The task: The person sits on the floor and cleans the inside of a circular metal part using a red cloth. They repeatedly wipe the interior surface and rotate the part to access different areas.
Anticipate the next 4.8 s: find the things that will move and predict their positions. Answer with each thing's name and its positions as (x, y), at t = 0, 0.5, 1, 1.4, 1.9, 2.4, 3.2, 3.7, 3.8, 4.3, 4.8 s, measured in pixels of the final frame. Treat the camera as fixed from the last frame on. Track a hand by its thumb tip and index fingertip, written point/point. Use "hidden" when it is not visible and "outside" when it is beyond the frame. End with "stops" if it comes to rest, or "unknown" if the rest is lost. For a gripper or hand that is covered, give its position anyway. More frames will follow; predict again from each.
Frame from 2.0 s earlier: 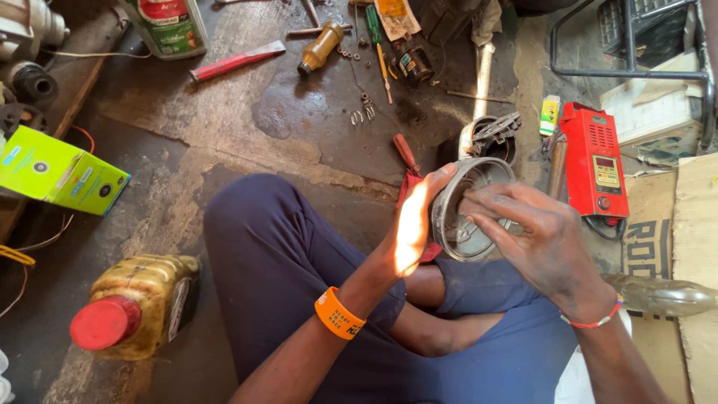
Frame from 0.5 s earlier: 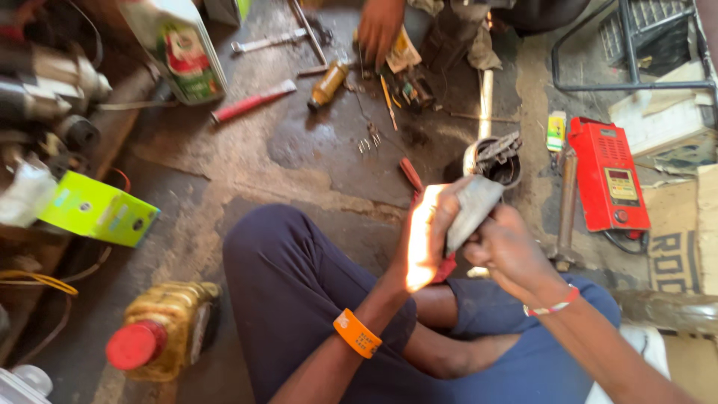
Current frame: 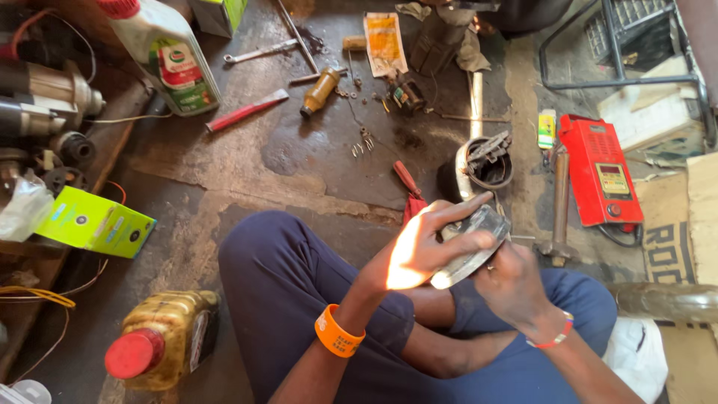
round metal housing cover: (471, 245) (470, 252) (424, 206) (426, 210) (424, 207) (428, 212) (442, 217) (449, 218) (444, 222) stops
small piece of sandpaper: hidden hidden (526, 250) (521, 246) (486, 258) (516, 224) (460, 199) (500, 230) (525, 215) (441, 220) (465, 224)
left hand: (484, 247)/(486, 197) (470, 297)/(490, 208) (376, 174)/(422, 172) (376, 174)/(407, 167) (374, 173)/(414, 171) (378, 177)/(413, 173) (396, 179)/(430, 173) (394, 186)/(420, 173) (395, 178)/(427, 172) (408, 185)/(441, 188) (418, 188)/(448, 195)
right hand: (477, 257)/(468, 254) (477, 266)/(468, 249) (535, 249)/(518, 252) (531, 244)/(514, 248) (499, 271)/(486, 252) (528, 235)/(532, 209) (478, 209)/(483, 196) (509, 239)/(509, 226) (527, 212)/(532, 207) (445, 225)/(451, 217) (427, 231)/(427, 227)

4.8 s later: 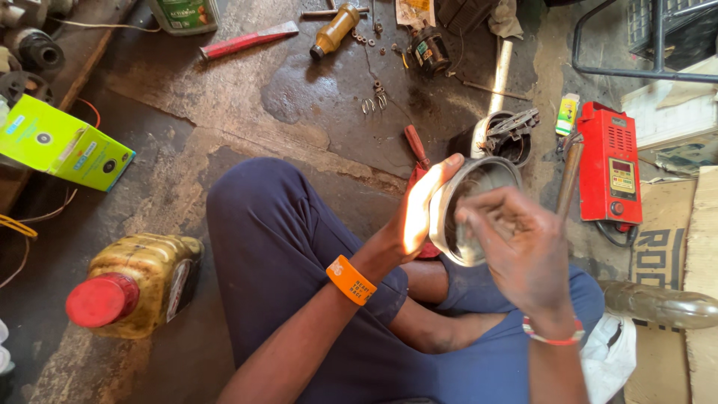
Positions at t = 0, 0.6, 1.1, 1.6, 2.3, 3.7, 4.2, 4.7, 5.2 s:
round metal housing cover: (473, 209) (472, 203) (411, 147) (408, 148) (435, 166) (453, 197) (444, 181) (436, 172) (434, 172)
small piece of sandpaper: (508, 212) (536, 221) hidden hidden hidden hidden hidden hidden hidden
red cloth: (424, 224) (424, 224) (412, 227) (417, 240) stops
left hand: (452, 159)/(485, 173) (436, 159)/(460, 151) (365, 113)/(399, 110) (362, 116)/(392, 114) (391, 125)/(427, 124) (417, 149)/(440, 178) (418, 145)/(450, 155) (415, 143)/(432, 158) (412, 137)/(427, 157)
right hand: (463, 213)/(463, 208) (541, 224)/(534, 206) (421, 216)/(417, 215) (449, 285)/(442, 280) (452, 253)/(450, 243) (443, 192)/(445, 188) (443, 177)/(442, 167) (441, 152)/(436, 154) (436, 153)/(431, 159)

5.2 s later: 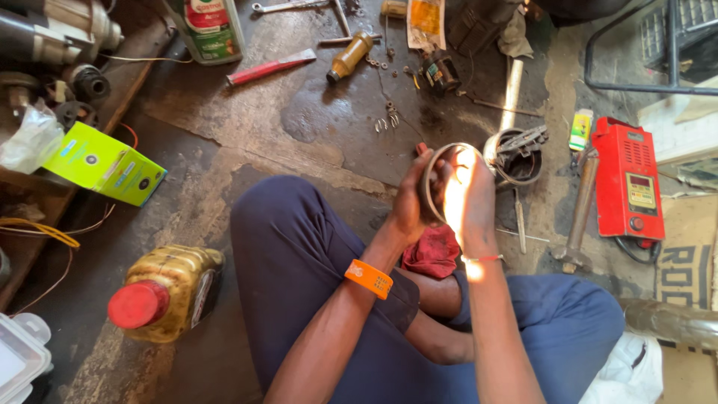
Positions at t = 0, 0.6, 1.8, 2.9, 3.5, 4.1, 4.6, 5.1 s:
left hand: (426, 152)/(441, 170) (425, 152)/(443, 162) (425, 154)/(443, 176) (423, 159)/(449, 162) (407, 156)/(441, 152) (415, 159)/(428, 183) (413, 164)/(435, 156) (419, 161)/(438, 151)
right hand: (450, 166)/(445, 172) (439, 171)/(439, 170) (447, 176)/(448, 177) (436, 172)/(434, 174) (476, 160)/(468, 166) (436, 169)/(434, 172) (433, 167)/(430, 169) (440, 164)/(437, 169)

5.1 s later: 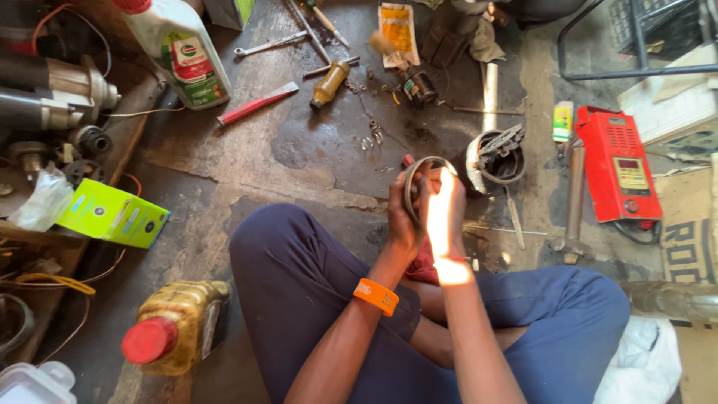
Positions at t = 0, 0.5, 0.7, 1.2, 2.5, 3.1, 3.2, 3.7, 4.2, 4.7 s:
left hand: (402, 177)/(420, 165) (401, 173)/(428, 168) (401, 180)/(425, 177) (403, 176)/(428, 175) (401, 167)/(424, 166) (402, 175)/(424, 178) (400, 178)/(425, 178) (407, 173)/(425, 185) (406, 170)/(432, 169) (402, 174)/(422, 178)

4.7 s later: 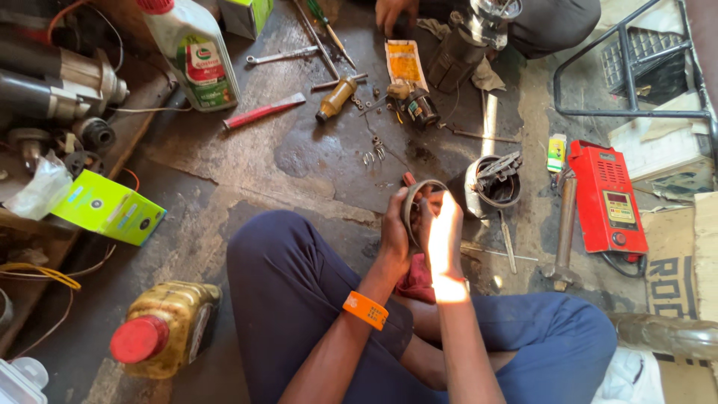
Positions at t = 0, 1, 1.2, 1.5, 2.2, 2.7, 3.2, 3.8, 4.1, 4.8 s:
round metal housing cover: (424, 213) (418, 218) (423, 217) (427, 220) (427, 219) (427, 220) (433, 219) (433, 215) (434, 215) (435, 196)
left hand: (402, 191)/(420, 197) (398, 190)/(426, 197) (398, 192)/(421, 201) (405, 194)/(426, 199) (407, 194)/(426, 207) (404, 196)/(427, 203) (411, 190)/(430, 204) (407, 193)/(429, 200) (410, 191)/(431, 204) (391, 174)/(448, 172)
right hand: (424, 200)/(423, 204) (425, 201)/(425, 210) (415, 204)/(417, 210) (420, 209)/(420, 211) (422, 206)/(422, 212) (421, 210)/(422, 215) (436, 204)/(427, 205) (440, 197)/(429, 198) (438, 197)/(428, 195) (546, 238)/(538, 238)

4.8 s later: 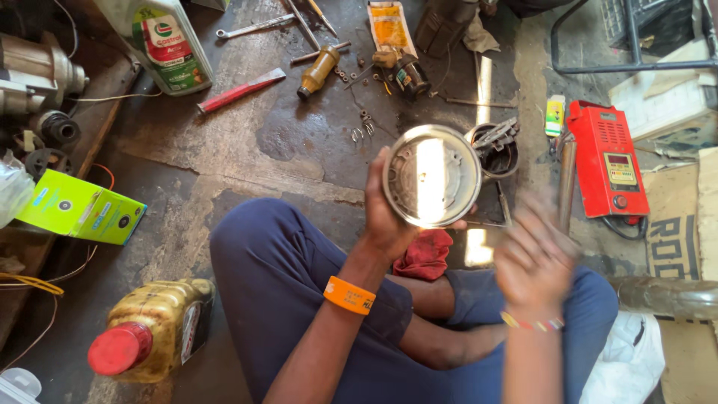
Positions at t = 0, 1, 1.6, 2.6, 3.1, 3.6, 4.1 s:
round metal housing cover: (432, 176) (461, 202) (469, 214) (479, 215) (455, 205) (428, 203) (423, 201)
left hand: (383, 153)/(447, 148) (411, 167)/(455, 162) (415, 179)/(453, 178) (423, 175)/(449, 184) (413, 181)/(444, 184) (400, 180)/(421, 183) (394, 181)/(416, 180)
right hand: (552, 217)/(544, 217) (457, 253)/(452, 249) (470, 249)/(463, 240) (658, 251)/(658, 213) (445, 192)/(448, 184) (415, 191)/(418, 198) (405, 190)/(404, 195)

